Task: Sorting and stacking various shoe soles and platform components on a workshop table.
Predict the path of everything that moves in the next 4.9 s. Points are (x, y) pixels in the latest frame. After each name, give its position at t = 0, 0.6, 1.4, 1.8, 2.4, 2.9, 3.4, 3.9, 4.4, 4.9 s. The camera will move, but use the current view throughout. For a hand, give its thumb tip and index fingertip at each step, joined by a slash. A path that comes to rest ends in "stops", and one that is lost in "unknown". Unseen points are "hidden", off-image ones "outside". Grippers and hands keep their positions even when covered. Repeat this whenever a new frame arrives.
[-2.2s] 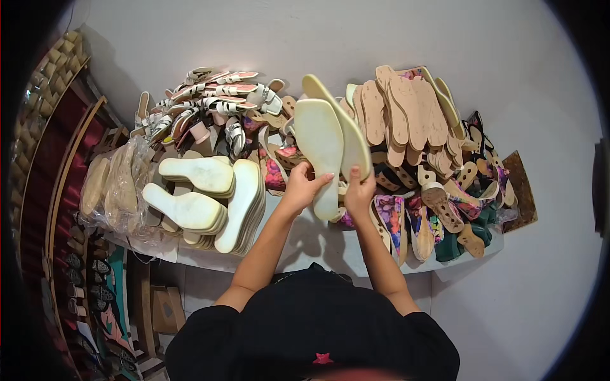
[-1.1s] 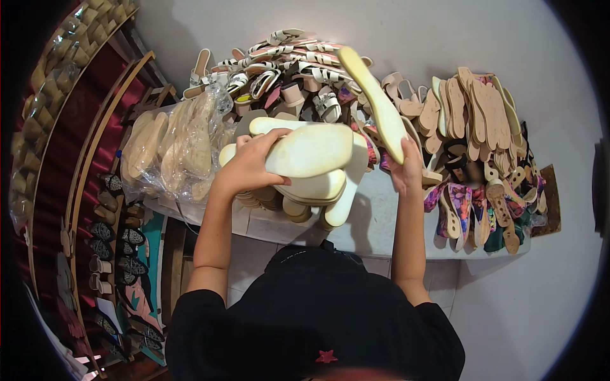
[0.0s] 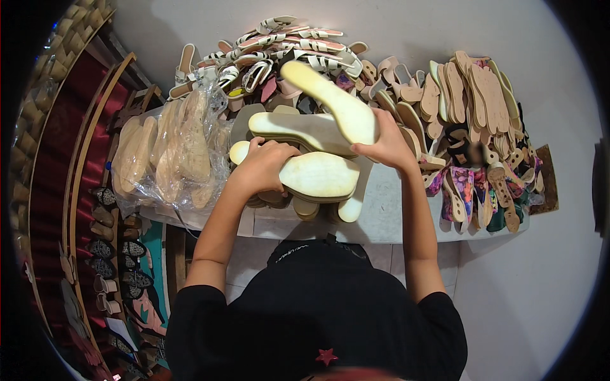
cream shoe sole: (334, 100) (297, 123) stops
cream sole with yellowed toe: hidden hidden hidden hidden hidden hidden hidden (427, 105) (427, 111) (412, 137)
smudged cream shoe sole: hidden hidden hidden hidden hidden hidden hidden (449, 104) (442, 137) (406, 173)
left hand: (282, 196)/(299, 156) (282, 194)/(296, 161) (285, 200)/(300, 157) (296, 204)/(306, 151) (421, 179)/(417, 159) (452, 179)/(447, 164) (459, 175)/(453, 162) (449, 140)/(434, 126) (437, 154)/(426, 125) (415, 176)/(399, 130)
right hand: (355, 145)/(372, 110) (331, 152)/(334, 110) (332, 151)/(337, 110) (336, 141)/(340, 110) (416, 130)/(423, 112) (471, 112)/(488, 108) (466, 114)/(486, 103) (452, 149)/(453, 125) (438, 156)/(433, 145) (423, 147)/(425, 135)

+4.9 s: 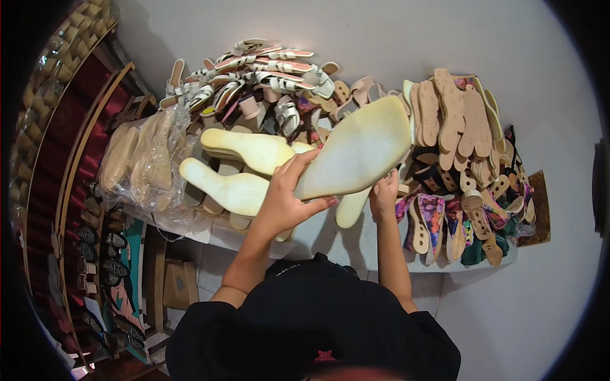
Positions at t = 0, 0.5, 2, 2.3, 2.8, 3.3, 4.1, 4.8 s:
cream sole with yellowed toe: (345, 160) (243, 171) (240, 186) (240, 186) (240, 186) (240, 186) (243, 187) (236, 186)
smudged cream shoe sole: (356, 198) (367, 170) (251, 139) (255, 142) (253, 143) (250, 144) stops
left hand: (332, 202)/(319, 153) (221, 196)/(225, 153) (213, 151)/(217, 118) (214, 149)/(224, 124) (213, 146)/(222, 124) (198, 133)/(204, 126) (188, 149)/(204, 150) (201, 154)/(198, 147)
right hand: (376, 171)/(383, 158) (389, 149)/(394, 145) (300, 153)/(291, 124) (292, 159)/(295, 133) (283, 162)/(291, 137) (293, 160)/(298, 140) (259, 223)/(265, 183) (278, 217)/(290, 182)

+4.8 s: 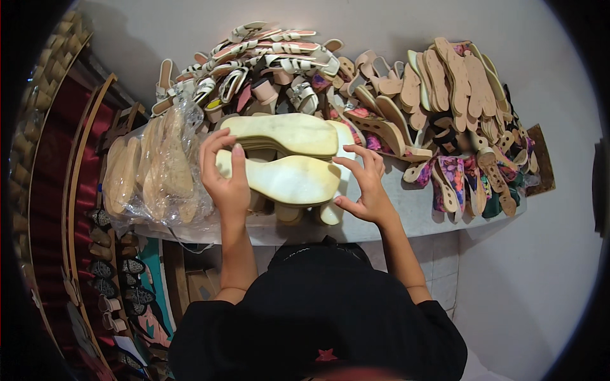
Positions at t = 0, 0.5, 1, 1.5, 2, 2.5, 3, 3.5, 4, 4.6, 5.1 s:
tan-backed cream sole: hidden (472, 79) (459, 75) (468, 81) (466, 75) (457, 69) stops
tan-backed cream sole: hidden (437, 80) (437, 80) (437, 80) (440, 77) (426, 73) (414, 81) (415, 82) (422, 90) (414, 100) (398, 99)
tan-backed cream sole: hidden hidden hidden hidden hidden (434, 79) (432, 80) (436, 72) (447, 88) (448, 94) (426, 76)
left hand: (238, 147)/(233, 140) (406, 158)/(408, 152) (431, 128)/(430, 125) (430, 100)/(420, 92) (436, 89)/(426, 81) (425, 82)/(418, 76) (407, 84)/(402, 79) (405, 83)/(406, 84) (426, 98)/(409, 90) (406, 100)/(402, 97) (398, 106)/(396, 106)
right hand: (332, 200)/(338, 162) (430, 160)/(434, 140) (439, 111)/(457, 97) (464, 102)/(464, 97) (465, 101)/(469, 96) (454, 90)/(464, 86) (419, 100)/(431, 90) (440, 98)/(434, 86) (441, 114)/(440, 101) (443, 105)/(446, 95) (422, 88)/(419, 79)

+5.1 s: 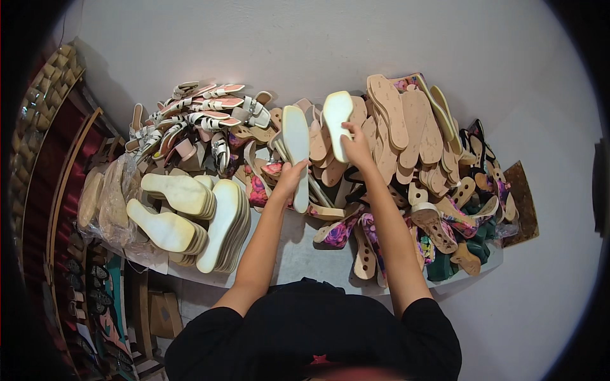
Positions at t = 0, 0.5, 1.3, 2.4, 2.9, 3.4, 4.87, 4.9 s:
tan-backed cream sole: (297, 154) (299, 156) (312, 157) (283, 196) (115, 186) (164, 222) (167, 229) (167, 229)
tan-backed cream sole: (338, 124) (319, 137) stops
tan-backed cream sole: (357, 114) (352, 126) (339, 139) (317, 206) (261, 145) (206, 167) (166, 197) (163, 197)
left hand: (306, 160)/(309, 160) (309, 163)/(313, 158) (307, 149)/(322, 151) (286, 202)/(290, 188) (122, 202)/(112, 173) (161, 245)/(165, 203) (138, 202)/(132, 173) (137, 201)/(131, 174)
right hand: (341, 137)/(342, 126) (339, 148)/(357, 135) (342, 161)/(342, 154) (339, 150)/(338, 142) (306, 147)/(315, 137) (237, 170)/(243, 154) (213, 196)/(215, 184) (209, 198)/(212, 185)

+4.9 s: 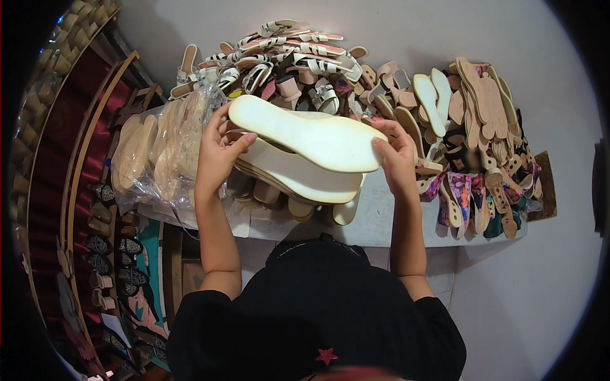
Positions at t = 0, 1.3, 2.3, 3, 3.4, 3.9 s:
tan-backed cream sole: (310, 133) (294, 166) (294, 167) (304, 167) stops
left hand: (256, 139)/(236, 104) (245, 168)/(243, 129) (241, 147)/(241, 130) (294, 166)/(296, 152) (334, 167)/(333, 158) (433, 178)/(432, 174)
right hand: (374, 139)/(374, 126) (330, 207)/(337, 155) (334, 210)/(333, 170) (360, 197)/(373, 153) (400, 179)/(407, 148) (439, 160)/(443, 138)

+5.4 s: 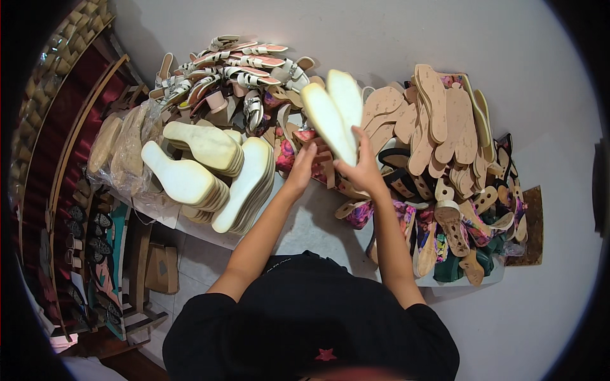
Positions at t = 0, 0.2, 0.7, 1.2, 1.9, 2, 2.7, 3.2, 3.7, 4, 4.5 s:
tan-backed cream sole: (328, 122) (309, 140) (295, 151) (299, 157) (241, 142) (229, 142) (193, 144) (183, 129) (168, 130) (191, 126) (164, 117)
tan-backed cream sole: (347, 107) (319, 139) (335, 154) (324, 156) (266, 144) (238, 143) (203, 160) (247, 164) (222, 155) (205, 157) (205, 163)
left hand: (316, 145)/(325, 144) (302, 139)/(324, 135) (303, 158)/(308, 156) (298, 169)/(301, 155) (231, 174)/(249, 150) (218, 175)/(234, 148) (179, 172)/(195, 146) (165, 178)/(158, 133) (156, 161)/(168, 132) (174, 172)/(180, 139) (145, 138)/(163, 119)
right hand: (338, 161)/(355, 127) (327, 188)/(327, 155) (341, 178)/(334, 169) (327, 188)/(330, 164) (254, 198)/(288, 148) (235, 203)/(266, 150) (215, 182)/(227, 156) (243, 181)/(256, 156) (217, 172)/(259, 144) (199, 171)/(214, 142) (205, 160)/(216, 136)

